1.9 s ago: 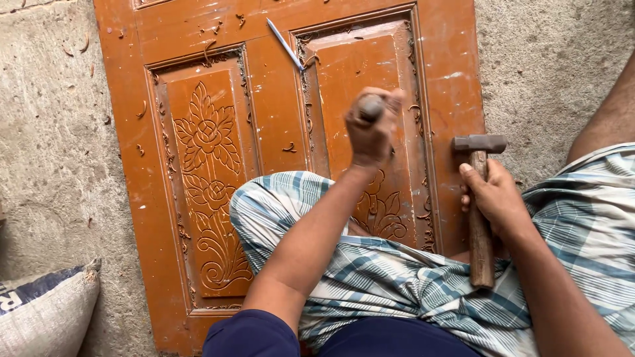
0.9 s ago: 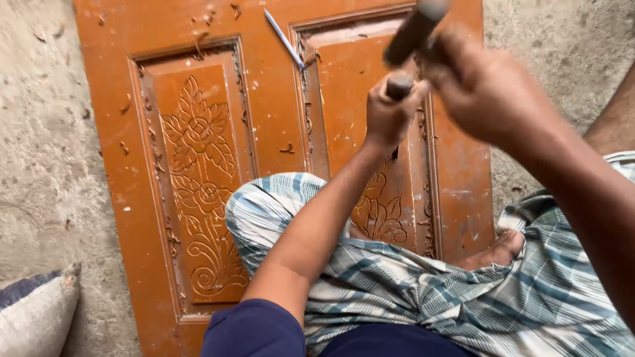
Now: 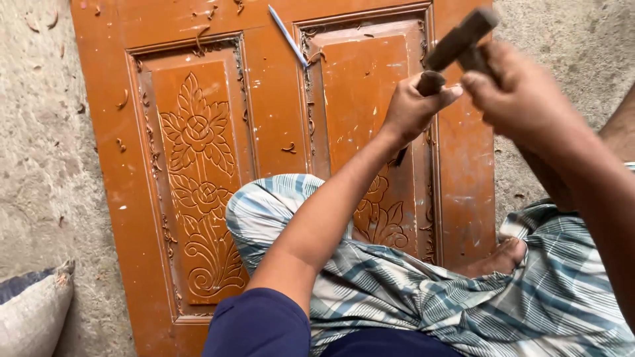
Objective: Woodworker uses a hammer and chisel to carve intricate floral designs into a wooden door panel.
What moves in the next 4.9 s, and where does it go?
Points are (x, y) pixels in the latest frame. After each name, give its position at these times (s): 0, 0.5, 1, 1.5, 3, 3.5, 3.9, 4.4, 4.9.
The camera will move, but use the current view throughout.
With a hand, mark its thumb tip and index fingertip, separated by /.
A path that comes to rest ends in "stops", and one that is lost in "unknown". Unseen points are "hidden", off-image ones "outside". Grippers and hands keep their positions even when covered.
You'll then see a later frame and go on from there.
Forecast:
hammer with wooden handle: (501, 94) (504, 98) (526, 103) (524, 135) (467, 233) (467, 231) (467, 231) (467, 230) (473, 229)
carving chisel with round handle: (416, 117) (420, 126) (426, 128) (437, 131) (409, 132) (416, 130) (421, 149) (425, 152) (442, 156)
left hand: (453, 93)/(441, 99) (460, 100)/(448, 104) (475, 108)/(461, 109) (484, 124)/(474, 115) (440, 112)/(437, 115) (454, 114)/(447, 115) (457, 135)/(451, 135) (464, 144)/(453, 146) (485, 153)/(470, 154)
right hand: (474, 81)/(476, 54) (475, 84)/(500, 47) (509, 76)/(514, 65) (507, 103)/(512, 100) (447, 199)/(465, 199) (447, 197)/(465, 199) (448, 198)/(466, 199) (448, 197)/(462, 195) (454, 195)/(461, 194)

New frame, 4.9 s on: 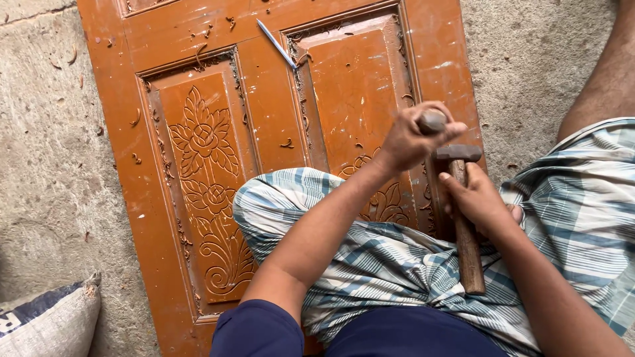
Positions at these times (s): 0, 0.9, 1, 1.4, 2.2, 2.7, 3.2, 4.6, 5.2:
hammer with wooden handle: (463, 206) (507, 128) (509, 136) (531, 136) (509, 172) (572, 161) (537, 206) (504, 227) (520, 238)
carving chisel with round handle: (421, 137) (425, 135) (424, 136) (426, 137) (433, 141) (436, 149) (440, 157) (442, 172) (441, 175)
left hand: (460, 128)/(447, 132) (466, 125)/(449, 128) (466, 125)/(450, 127) (470, 128)/(456, 129) (480, 144)/(472, 140) (482, 161)/(474, 155) (482, 172)/(477, 162) (475, 194)/(469, 183) (469, 200)/(461, 185)
right hand: (441, 176)/(449, 175) (488, 107)/(494, 107) (487, 113)/(494, 109) (505, 109)/(506, 111) (513, 146)/(520, 155) (538, 144)/(535, 161) (533, 165)/(541, 171) (522, 189)/(525, 205) (512, 197)/(514, 209)

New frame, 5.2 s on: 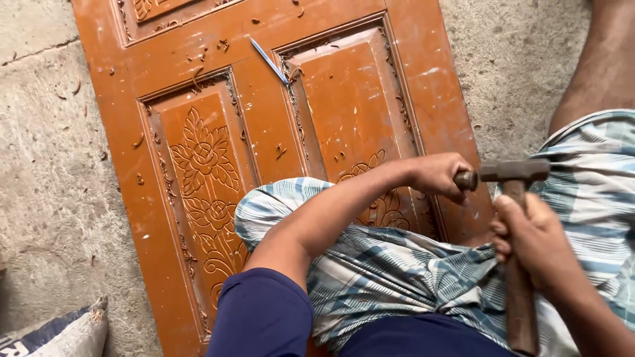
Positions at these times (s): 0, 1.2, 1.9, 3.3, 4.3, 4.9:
hammer with wooden handle: (517, 238) (466, 230) (457, 230) (445, 217) (322, 188) (334, 169)
carving chisel with round handle: (437, 179) (379, 135) (341, 192) (349, 200) hidden hidden
left hand: (465, 203)/(456, 189) (415, 126)/(412, 112) (338, 172)/(326, 161) (355, 183)/(354, 187) (326, 184)/(330, 173) (320, 172)/(326, 167)
right hand: (506, 198)/(509, 209) (446, 206)/(445, 210) (436, 212)/(437, 214) (432, 216)/(430, 201) (293, 204)/(285, 191) (289, 186)/(288, 171)

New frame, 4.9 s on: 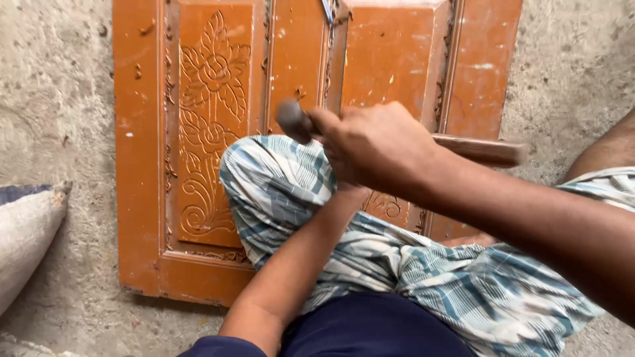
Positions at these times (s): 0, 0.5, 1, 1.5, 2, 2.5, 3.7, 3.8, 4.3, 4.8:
hammer with wooden handle: (382, 137) (394, 137) (385, 117) (415, 123) (408, 99) (432, 107) (512, 220) (507, 223) (489, 216) (482, 219)
carving chisel with round handle: hidden hidden hidden (364, 128) (375, 128) (390, 130) (466, 119) (472, 118) (453, 113) (453, 112)
left hand: (349, 135)/(356, 131) (339, 123)/(356, 112) (379, 119)/(373, 109) (376, 112)/(374, 107) (383, 103)/(385, 102) (392, 100)/(398, 96) (502, 104)/(490, 105) (506, 106)/(495, 105) (494, 110)/(485, 109) (494, 102)/(481, 108)
right hand: (328, 139)/(331, 123) (334, 129)/(338, 112) (332, 117)/(337, 100) (368, 115)/(369, 100) (373, 105)/(377, 82) (388, 97)/(397, 80) (490, 169)/(493, 159) (469, 179)/(467, 164) (479, 192)/(505, 188) (466, 193)/(489, 207)

